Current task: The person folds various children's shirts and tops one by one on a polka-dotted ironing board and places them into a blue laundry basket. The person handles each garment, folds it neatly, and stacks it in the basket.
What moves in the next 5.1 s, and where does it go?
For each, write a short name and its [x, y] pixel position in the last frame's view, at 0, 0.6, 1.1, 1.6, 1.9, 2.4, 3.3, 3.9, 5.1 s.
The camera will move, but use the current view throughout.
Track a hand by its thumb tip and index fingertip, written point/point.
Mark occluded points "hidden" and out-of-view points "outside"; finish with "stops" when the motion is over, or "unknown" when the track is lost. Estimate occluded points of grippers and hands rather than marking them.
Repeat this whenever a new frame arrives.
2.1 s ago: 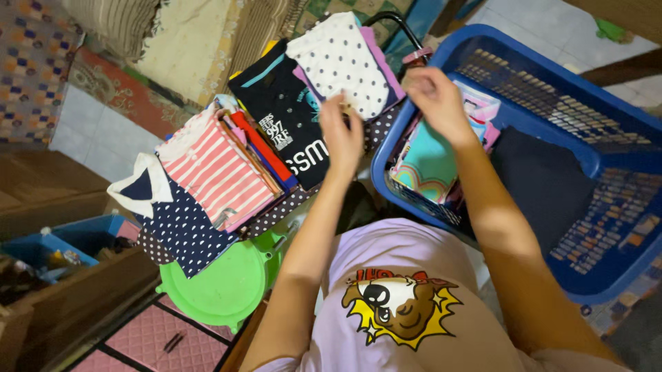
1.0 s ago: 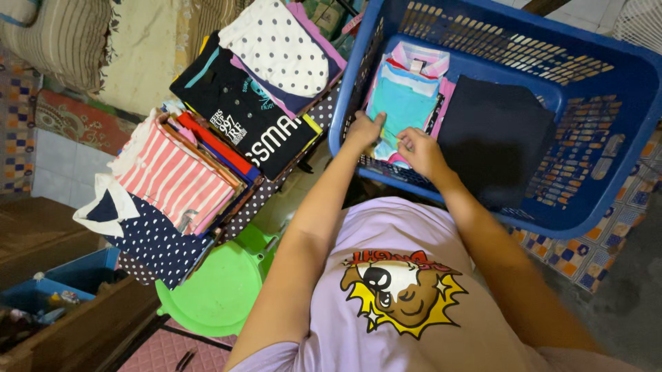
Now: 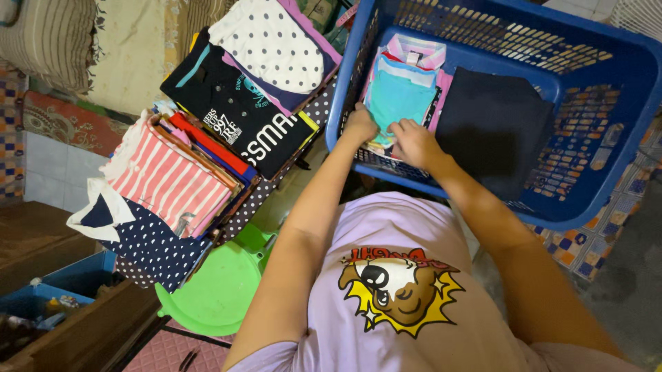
turquoise rainbow top bundle: [401, 102] [401, 91] [389, 123] [267, 40] [261, 52] [273, 51] stops
cream garment with pink floral print: hidden [385, 133] [385, 133] [385, 133] [385, 133] [399, 118] [405, 111] [227, 97] [169, 184]
left hand: [371, 123]/[359, 110] [358, 91]/[370, 105] [335, 84]/[385, 74] [195, 35]/[235, 6] [255, 66]/[245, 59] [342, 96]/[340, 78] [387, 117]/[379, 120] [164, 142]/[108, 124] [295, 152]/[288, 133]
right hand: [395, 145]/[389, 130] [404, 130]/[409, 114] [399, 162]/[407, 134] [297, 51]/[293, 25] [298, 57]/[296, 33] [405, 136]/[422, 118] [415, 118]/[416, 110] [236, 120]/[213, 59] [368, 130]/[368, 119]

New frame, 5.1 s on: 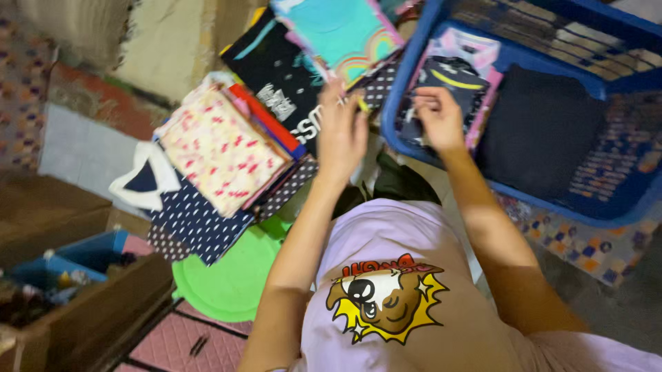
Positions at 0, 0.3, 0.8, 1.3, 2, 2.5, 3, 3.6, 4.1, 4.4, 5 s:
gray star-print shirt bundle: [447, 101] [447, 101] [434, 100] [441, 84] [442, 82] [458, 75] [389, 101] [211, 167] [202, 166] [201, 190] [201, 190]
pink unicorn shirt: hidden hidden hidden [434, 115] [434, 115] [434, 115] [434, 115] [434, 115] [434, 115] [434, 115] [441, 96]
left hand: [362, 117]/[358, 95] [435, 97]/[437, 82] [410, 111]/[388, 100] [415, 80]/[404, 91] [423, 88]/[415, 93] [439, 70]/[437, 78] [348, 113]/[316, 87] [179, 185]/[170, 180] [214, 164]/[175, 147] [341, 128]/[326, 102] [420, 118]/[396, 97]
right hand: [420, 105]/[420, 94] [438, 128]/[450, 127] [438, 112]/[438, 116] [452, 92]/[445, 98] [458, 89]/[455, 95] [482, 85]/[476, 92] [406, 115]/[403, 62] [211, 174]/[206, 146] [259, 153]/[255, 129] [430, 99]/[430, 91] [436, 124]/[471, 119]

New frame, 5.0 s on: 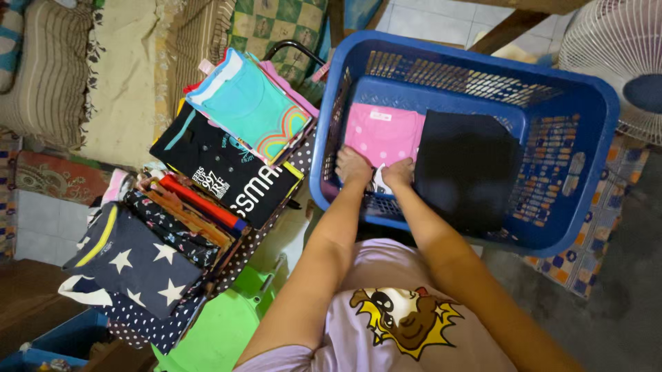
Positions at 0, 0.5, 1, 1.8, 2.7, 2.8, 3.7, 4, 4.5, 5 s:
pink unicorn shirt: [383, 139] [371, 143] [388, 161] [144, 299] [100, 305] [66, 335] [183, 284] stops
left hand: [365, 162]/[340, 145] [378, 147]/[350, 139] [367, 168]/[368, 154] [143, 295]/[90, 286] [122, 303]/[81, 295] [122, 305]/[82, 296] [418, 210]/[414, 192] [436, 189]/[417, 184] [448, 189]/[432, 173] [467, 192]/[454, 164]
right hand: [382, 166]/[414, 158] [373, 152]/[383, 148] [412, 148]/[409, 151] [201, 276]/[182, 229] [194, 237]/[196, 233] [228, 233]/[230, 234] [465, 196]/[471, 191] [487, 202]/[493, 196] [418, 244]/[413, 236] [480, 204]/[467, 193]

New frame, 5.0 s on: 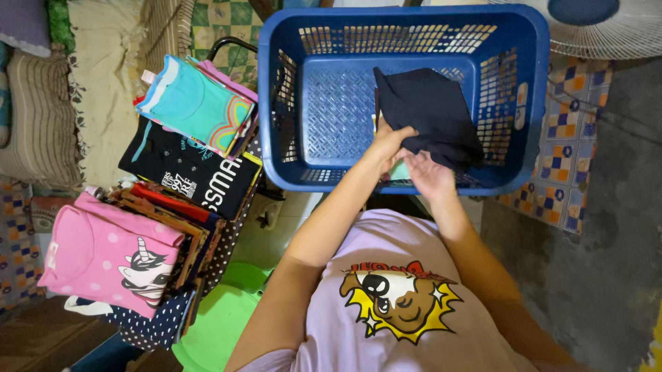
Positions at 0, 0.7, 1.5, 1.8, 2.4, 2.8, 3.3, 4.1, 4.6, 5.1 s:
plain dark navy folded garment: [427, 116] [335, 107] [321, 117] stops
mint green printed garment bundle: [397, 168] [397, 168] [397, 168] [410, 137] [412, 135] [413, 135] [419, 131] [420, 130] [422, 128] [373, 146]
left hand: [417, 133]/[402, 109] [310, 150]/[285, 113] [400, 163]/[390, 140] [394, 160]/[387, 143] [391, 158]/[380, 149] [397, 161]/[386, 161] [385, 155]/[379, 146] [401, 158]/[388, 149] [390, 149]/[391, 141] [345, 128]/[378, 117]
right hand: [437, 145]/[423, 137] [358, 124]/[374, 97] [425, 144]/[430, 128] [397, 147]/[406, 139] [403, 139]/[405, 140] [408, 135]/[415, 133] [407, 141]/[414, 135] [409, 139]/[415, 134] [410, 141]/[416, 134] [387, 151]/[399, 132]

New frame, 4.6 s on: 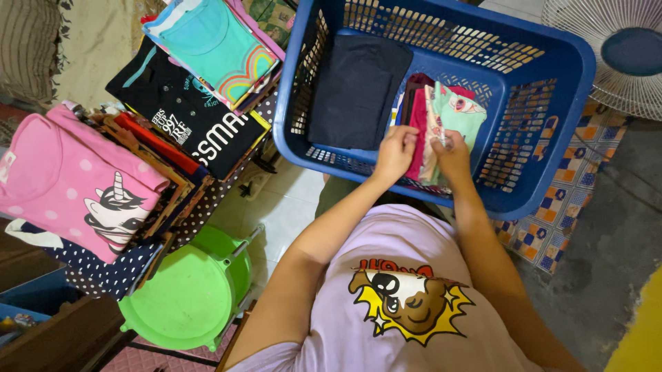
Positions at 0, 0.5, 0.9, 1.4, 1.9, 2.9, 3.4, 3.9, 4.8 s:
mint green printed garment bundle: [455, 126] [409, 130] [376, 132] [329, 96] [195, 50] [189, 45] stops
left hand: [409, 142]/[413, 134] [377, 106]/[413, 104] [358, 118]/[362, 106] [309, 111]/[298, 78] [188, 84]/[157, 58] [330, 105]/[332, 95] [387, 148]/[390, 141] [390, 152]/[384, 144] [385, 156]/[399, 139]
right hand: [432, 139]/[438, 133] [418, 139]/[438, 123] [392, 133]/[391, 121] [346, 110]/[348, 85] [231, 60]/[217, 31] [390, 116]/[402, 107] [404, 137]/[416, 135] [400, 139]/[410, 135] [396, 148]/[408, 135]

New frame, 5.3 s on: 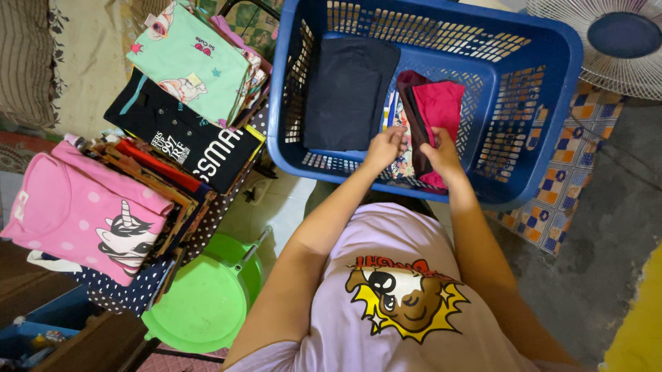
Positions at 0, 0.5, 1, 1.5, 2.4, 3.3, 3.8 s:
crimson and brown shorts bundle: [435, 126] [428, 127] [428, 127] [430, 128] [429, 127] [332, 154] [192, 163]
left hand: [400, 132]/[406, 131] [401, 136]/[404, 136] [402, 141]/[396, 143] [399, 144]/[395, 139] [418, 145]/[411, 134] [330, 186]/[299, 150] [224, 188]/[161, 176]
right hand: [423, 146]/[428, 130] [421, 146]/[420, 138] [417, 144]/[421, 133] [446, 138]/[446, 122] [433, 157]/[424, 150] [348, 158]/[337, 121] [220, 180]/[193, 126]

